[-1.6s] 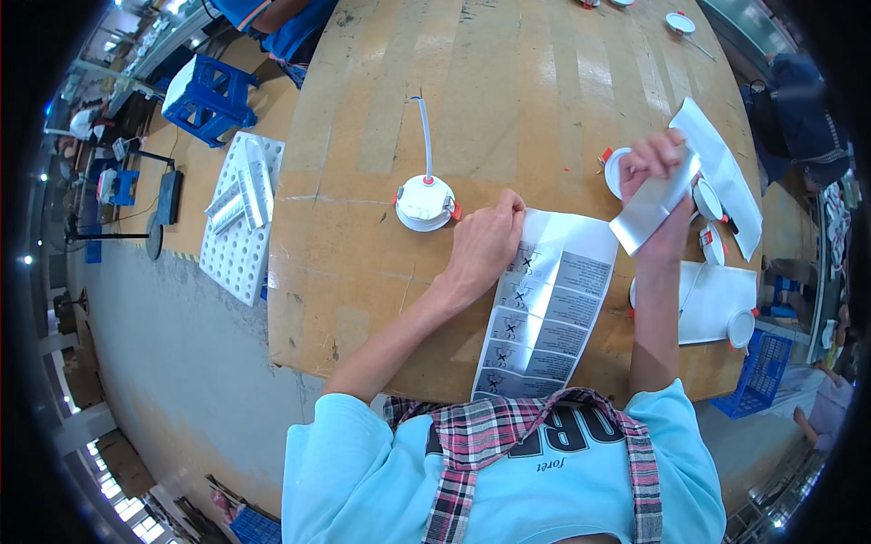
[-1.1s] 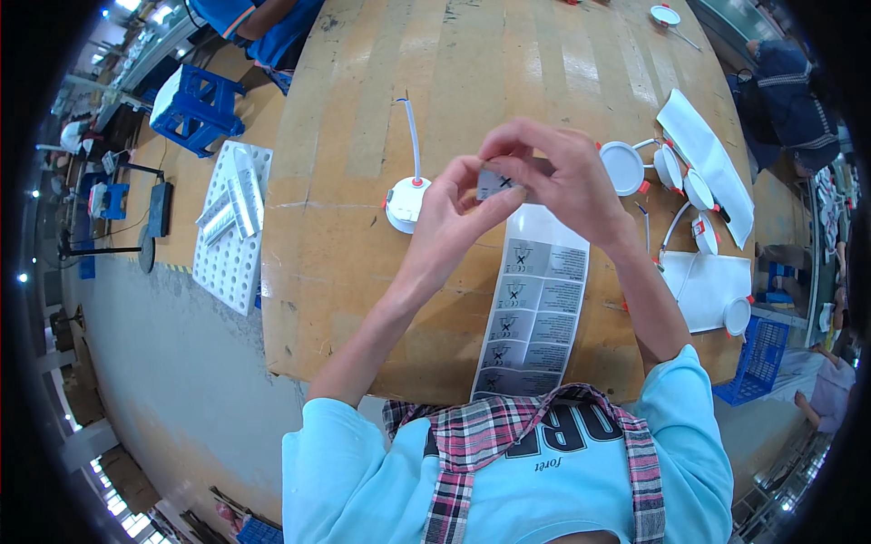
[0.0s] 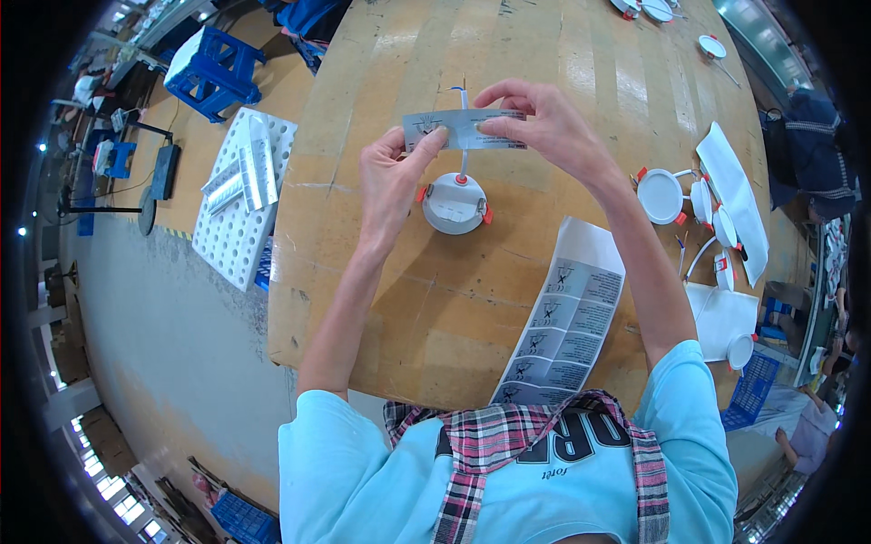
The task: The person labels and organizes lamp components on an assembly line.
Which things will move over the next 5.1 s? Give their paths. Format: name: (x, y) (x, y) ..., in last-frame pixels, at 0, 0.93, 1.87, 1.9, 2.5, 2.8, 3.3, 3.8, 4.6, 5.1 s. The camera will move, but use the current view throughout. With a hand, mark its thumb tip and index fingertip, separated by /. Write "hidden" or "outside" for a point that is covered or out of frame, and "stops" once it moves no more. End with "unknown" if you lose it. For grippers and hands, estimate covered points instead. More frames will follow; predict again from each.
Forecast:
white round downlight with cable and red clips: (455, 204) (511, 322) (574, 343) stops
silver printed label: (464, 129) (712, 143) (589, 305) (587, 303) (596, 303) (598, 300) (594, 294) stops
left hand: (440, 134)/(443, 134) (526, 274)/(538, 261) (577, 313)/(581, 258) (580, 307)/(582, 261) (586, 298)/(584, 273) (587, 295)/(582, 284) (583, 282)/(574, 278) (584, 278)/(577, 272) (585, 296)/(582, 264) (583, 294)/(581, 266)
right hand: (487, 124)/(479, 113) (728, 175)/(714, 153) (611, 310)/(608, 299) (610, 309)/(608, 299) (614, 311)/(614, 294) (616, 306)/(615, 286) (613, 300)/(611, 283) (614, 298)/(611, 283) (610, 311)/(619, 277) (612, 306)/(614, 276)

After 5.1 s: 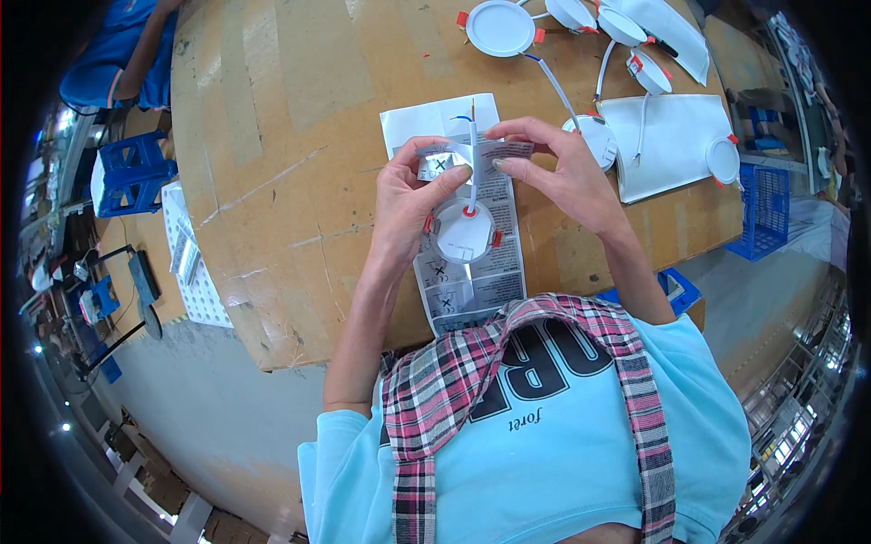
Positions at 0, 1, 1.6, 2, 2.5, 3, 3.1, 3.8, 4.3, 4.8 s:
white round downlight with cable and red clips: (463, 231) (461, 234) (466, 227) (471, 226) (482, 230) (482, 229) (484, 228) (476, 230) (472, 231) (457, 232)
left hand: (464, 172)/(453, 146) (462, 203)/(432, 164) (492, 204)/(482, 194) (493, 205)/(487, 197) (503, 212)/(494, 202) (501, 213)/(493, 206) (501, 212)/(493, 205) (499, 206)/(490, 202) (503, 206)/(493, 201) (421, 191)/(419, 174)
right hand: (503, 168)/(494, 136) (496, 165)/(504, 150) (504, 169)/(506, 155) (502, 166)/(503, 152) (512, 162)/(509, 154) (513, 163)/(509, 155) (511, 164)/(509, 153) (484, 168)/(482, 146) (473, 160)/(474, 150) (477, 169)/(480, 155)

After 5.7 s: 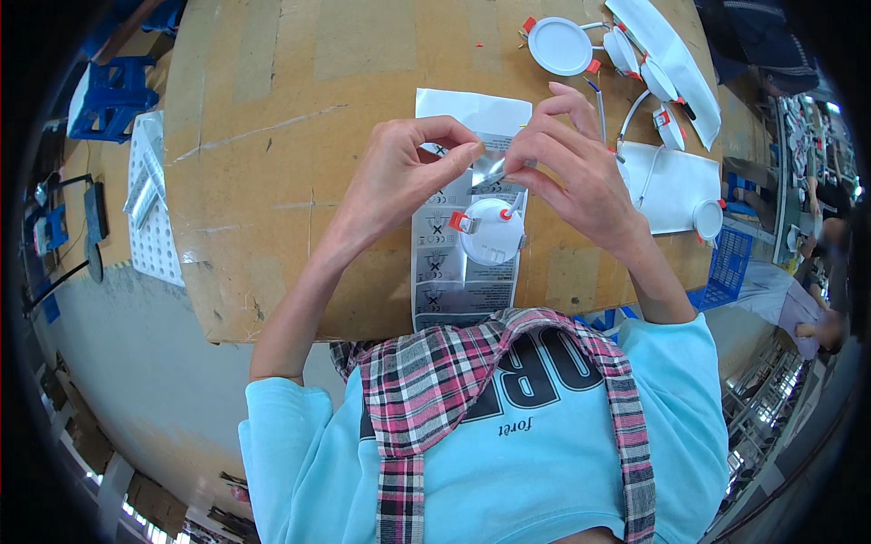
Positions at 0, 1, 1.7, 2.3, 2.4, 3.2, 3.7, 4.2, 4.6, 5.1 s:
white round downlight with cable and red clips: (491, 231) (489, 228) (490, 225) (463, 210) (469, 215) (439, 205) (441, 205) (446, 204) (450, 207) (455, 205)
silver printed label: (491, 167) (496, 160) (502, 181) (512, 161) (508, 161) (504, 142) (505, 145) (499, 141) (500, 138) (488, 133)
left hand: (478, 152)/(477, 156) (492, 136)/(497, 150) (498, 158)/(492, 170) (495, 141)/(487, 146) (495, 144)/(490, 153) (477, 109)/(492, 115) (488, 135)/(495, 130) (486, 130)/(494, 126) (485, 134)/(491, 127) (475, 134)/(484, 124)
right hand: (512, 177)/(521, 165) (517, 181)/(512, 166) (526, 204)/(528, 196) (545, 218)/(549, 205) (543, 215)/(546, 200) (537, 191)/(520, 161) (529, 166)/(520, 129) (528, 151)/(521, 127) (519, 145)/(522, 99) (509, 137)/(508, 92)

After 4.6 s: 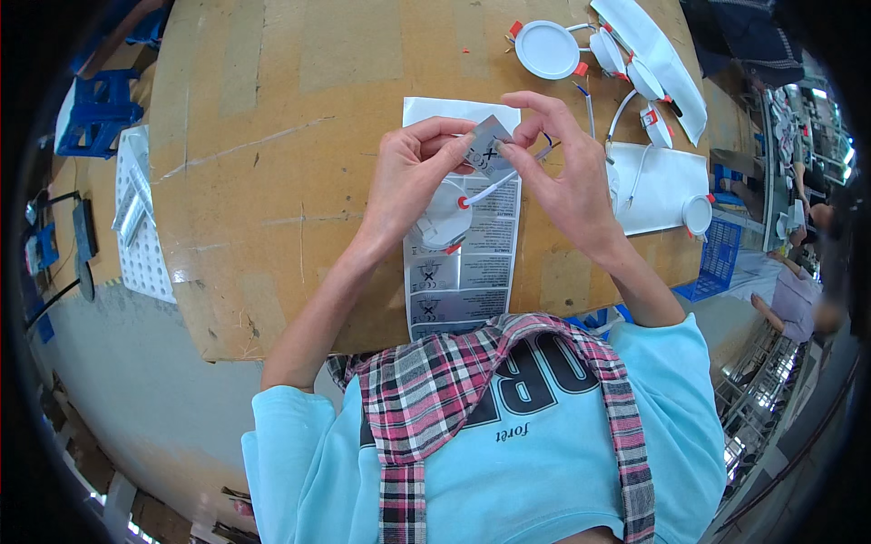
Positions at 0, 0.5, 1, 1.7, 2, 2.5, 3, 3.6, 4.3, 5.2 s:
silver printed label: (489, 146) (476, 141) (472, 134) (472, 136) (471, 134) (472, 137) (475, 134) (480, 133) stops
left hand: (473, 142)/(478, 134) (463, 142)/(471, 131) (455, 138)/(461, 124) (455, 139)/(462, 125) unknown
right hand: (508, 152)/(510, 106) (497, 144)/(496, 99) (491, 135)/(494, 107) (494, 126)/(490, 95) (496, 125)/(488, 92) (494, 126)/(486, 89) (494, 124)/(487, 85) (496, 125)/(491, 87) (494, 132)/(492, 90) (496, 131)/(508, 59)

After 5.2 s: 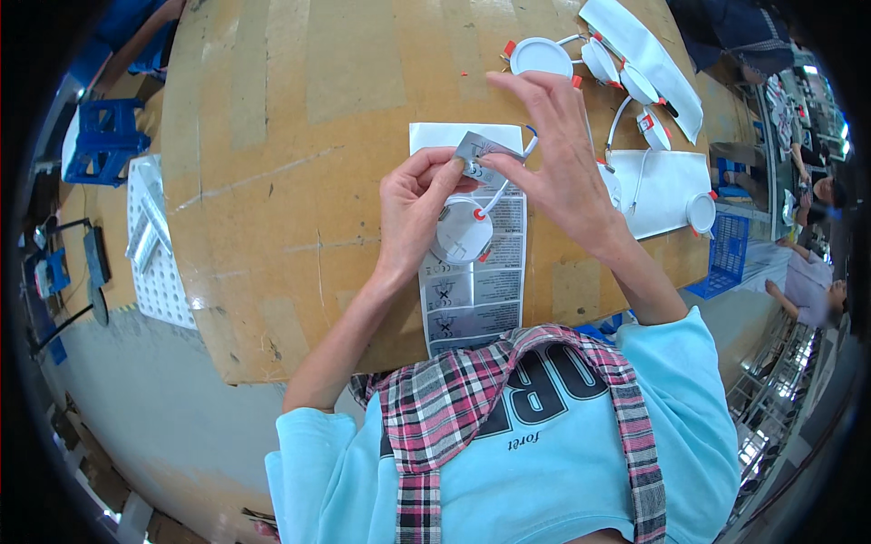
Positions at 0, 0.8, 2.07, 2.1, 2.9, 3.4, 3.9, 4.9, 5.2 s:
white round downlight with cable and red clips: (461, 231) (459, 226) (465, 228) (465, 228) (401, 175) (308, 94) stops
silver printed label: (483, 159) (484, 160) (497, 158) (498, 158) (400, 92) (298, 21) stops
left hand: (459, 163)/(468, 158) (474, 139)/(476, 141) (442, 120)/(459, 133) (452, 131)/(466, 140) (424, 203)/(414, 151) (439, 196)/(426, 148) (434, 183)/(399, 134) (421, 159)/(390, 117) (420, 156)/(403, 120)
right hand: (497, 150)/(502, 80) (509, 150)/(501, 148) (524, 159)/(517, 162) (523, 158)/(517, 162) (527, 174)/(525, 148) (527, 202)/(520, 188) (528, 203)/(521, 190) (452, 170)/(457, 159) (452, 168)/(460, 159)

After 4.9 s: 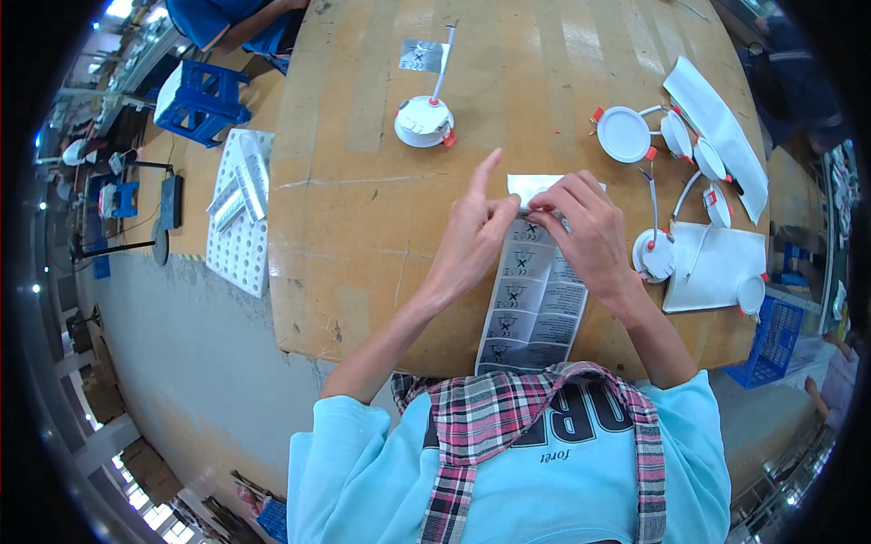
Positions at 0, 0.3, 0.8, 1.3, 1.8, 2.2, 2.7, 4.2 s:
silver printed label: (544, 228) (541, 228) (560, 239) (763, 285) (593, 258) (547, 224) (517, 242) (547, 208)
white round downlight with cable and red clips: (655, 254) (655, 254) (655, 254) (655, 254) (655, 254) (655, 258) (564, 241) (538, 269)
left hand: (513, 202)/(493, 158) (512, 198)/(503, 163) (510, 194)/(505, 160) (522, 191)/(505, 143) (608, 270)/(606, 248) (553, 221)/(554, 208) (508, 240)/(512, 216) (538, 195)/(535, 196)
right hand: (537, 216)/(544, 208) (538, 215)/(546, 208) (542, 232)/(549, 226) (783, 230)/(776, 234) (623, 244)/(642, 217) (645, 219)/(654, 218) (549, 220)/(551, 216) (579, 212)/(577, 202)

